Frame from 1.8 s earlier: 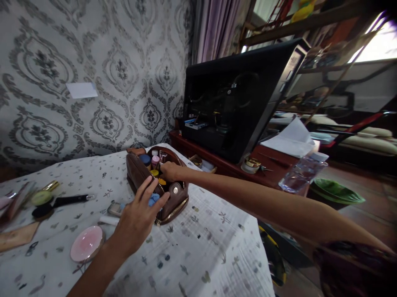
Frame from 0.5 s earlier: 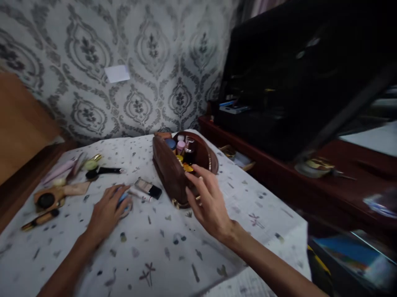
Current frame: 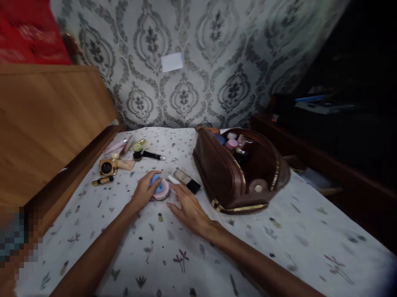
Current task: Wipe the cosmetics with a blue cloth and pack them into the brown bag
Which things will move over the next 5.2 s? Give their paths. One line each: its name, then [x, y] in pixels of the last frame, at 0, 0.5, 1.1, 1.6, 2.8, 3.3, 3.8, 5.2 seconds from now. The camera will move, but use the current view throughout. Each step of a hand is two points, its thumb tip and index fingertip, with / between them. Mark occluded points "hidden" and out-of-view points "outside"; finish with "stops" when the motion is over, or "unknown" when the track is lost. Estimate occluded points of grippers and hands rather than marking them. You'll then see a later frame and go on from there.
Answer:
blue cloth: [156, 182] [153, 182] [144, 165] [137, 151] [168, 207] [170, 189] [170, 194] [164, 202]
green jar with dark lid: [137, 148] [137, 148] [139, 147] [142, 146] [177, 202] [178, 187] [179, 185] [172, 195]
left hand: [160, 178]/[161, 173] [154, 177]/[158, 174] [142, 147]/[139, 143] [141, 148]/[138, 143] [174, 185]/[178, 186] [182, 196]/[171, 172] [178, 193]/[175, 180] [171, 181]/[172, 186]
right hand: [168, 203]/[165, 186] [160, 205]/[159, 186] [162, 202]/[162, 185] [166, 194]/[165, 182] [177, 209]/[173, 191] [182, 193]/[182, 185] [177, 191]/[181, 185] [167, 204]/[170, 184]

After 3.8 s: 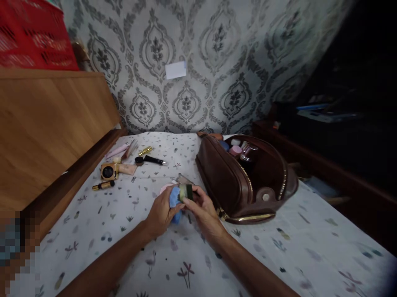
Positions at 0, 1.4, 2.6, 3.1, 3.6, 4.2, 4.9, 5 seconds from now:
blue cloth: [175, 202] [169, 210] [240, 197] [233, 191] [234, 195] stops
green jar with dark lid: [185, 192] [178, 203] [243, 162] hidden hidden [243, 176] stops
left hand: [184, 201]/[180, 187] [176, 188]/[176, 193] [226, 195]/[258, 186] [225, 193]/[251, 186] [223, 193]/[252, 186] [225, 193]/[252, 185] stops
right hand: [184, 199]/[186, 192] [172, 212]/[175, 192] [238, 171]/[237, 159] [233, 176]/[226, 173] [235, 176]/[228, 173] [234, 170]/[230, 166] [231, 177]/[228, 174] [231, 176]/[227, 174]

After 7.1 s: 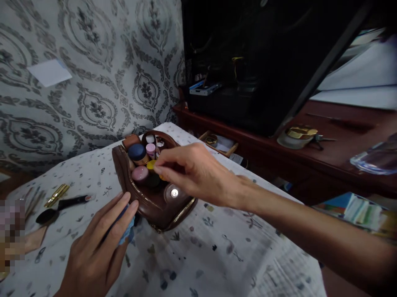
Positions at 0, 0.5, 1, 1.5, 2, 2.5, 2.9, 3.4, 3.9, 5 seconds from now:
blue cloth: [127, 228] [128, 228] [111, 228] [55, 255] [2, 261] outside outside [12, 282] [27, 266] [109, 255]
round black jar: [47, 217] [47, 217] [47, 217] [47, 217] [47, 217] [47, 217] [47, 217] [44, 221] [47, 218] [122, 259]
small cream-yellow container: hidden hidden outside outside [22, 242] [74, 242] stops
square gold compact: hidden hidden outside outside outside outside [34, 265] stops
beige cosmetic tube: [27, 243] [27, 243] [27, 243] [27, 243] [27, 243] [27, 243] [10, 253] [7, 254] stops
left hand: [123, 229]/[138, 205] [125, 229]/[139, 203] [106, 236]/[117, 211] [36, 243]/[47, 224] [5, 225]/[7, 221] outside outside/[3, 273] [41, 224]/[44, 216] [48, 213]/[50, 211] [116, 249]/[121, 227]

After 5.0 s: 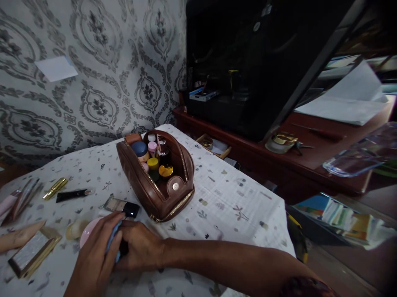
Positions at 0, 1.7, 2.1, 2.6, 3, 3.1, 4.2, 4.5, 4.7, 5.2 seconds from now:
blue cloth: [114, 239] hidden [170, 206] [160, 216] [161, 217] [161, 217] [164, 218] [164, 220] stops
round black jar: [123, 247] [113, 244] [170, 151] [161, 174] [159, 180] [160, 180] [163, 183] [163, 183] [163, 182] hidden
left hand: [120, 234]/[125, 215] [130, 223]/[128, 221] [162, 207]/[172, 183] [146, 228]/[181, 200] [144, 234]/[182, 205] [145, 233]/[183, 205] [149, 232]/[183, 206] [149, 234]/[182, 207] [149, 234]/[182, 207] [146, 236]/[184, 207]
right hand: [107, 269]/[105, 248] [98, 268]/[99, 219] [161, 158]/[159, 143] [163, 182]/[154, 172] [165, 187]/[160, 183] [164, 184]/[161, 183] [166, 158]/[164, 165] [171, 170]/[167, 173] [167, 184]/[162, 183] [164, 186]/[161, 187]

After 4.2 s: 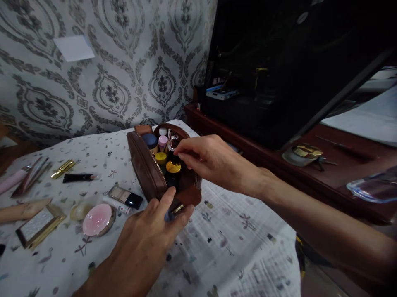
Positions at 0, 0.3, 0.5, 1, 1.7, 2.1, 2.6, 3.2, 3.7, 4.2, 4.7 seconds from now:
blue cloth: [169, 215] [168, 217] [168, 219] [169, 219] [170, 219] [167, 218] [159, 231] [104, 213] [94, 220] [78, 233] [84, 254]
round pink-lidded powder jar: [98, 219] [98, 219] [98, 219] [98, 219] [98, 219] [98, 219] [98, 219] [108, 215] [104, 229] [97, 240] [106, 239]
left hand: [152, 226]/[190, 206] [151, 229]/[189, 207] [152, 228]/[189, 207] [149, 230]/[191, 207] [149, 230]/[190, 206] [151, 229]/[188, 207] [156, 238]/[181, 217] [100, 219]/[105, 203] [102, 213]/[99, 215] [91, 217]/[90, 223] [93, 231]/[96, 230]
right hand: [180, 154]/[176, 161] [183, 168]/[177, 170] [176, 181]/[169, 179] [170, 183]/[167, 182] [168, 184]/[166, 183] [174, 145]/[170, 152] [184, 186]/[183, 193] [103, 258]/[101, 240] [104, 259]/[102, 224] [91, 261]/[100, 228] [108, 237]/[112, 218]

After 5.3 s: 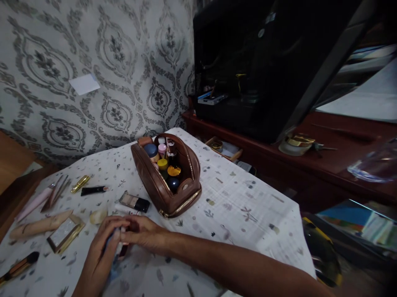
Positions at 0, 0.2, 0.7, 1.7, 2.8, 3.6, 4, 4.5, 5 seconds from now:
blue cloth: [112, 252] [112, 260] [106, 258] hidden [152, 210] stops
round pink-lidded powder jar: [122, 243] [120, 246] [121, 252] [149, 236] [157, 164] stops
left hand: [120, 229]/[128, 225] [116, 224]/[122, 229] [113, 221]/[112, 230] unknown
right hand: [117, 239]/[115, 227] [113, 246]/[113, 232] [107, 283]/[109, 249] [152, 273]/[148, 195] [159, 171]/[162, 166] [162, 165]/[160, 166] [164, 170]/[160, 164] [163, 164]/[161, 166] [161, 166]/[154, 162]

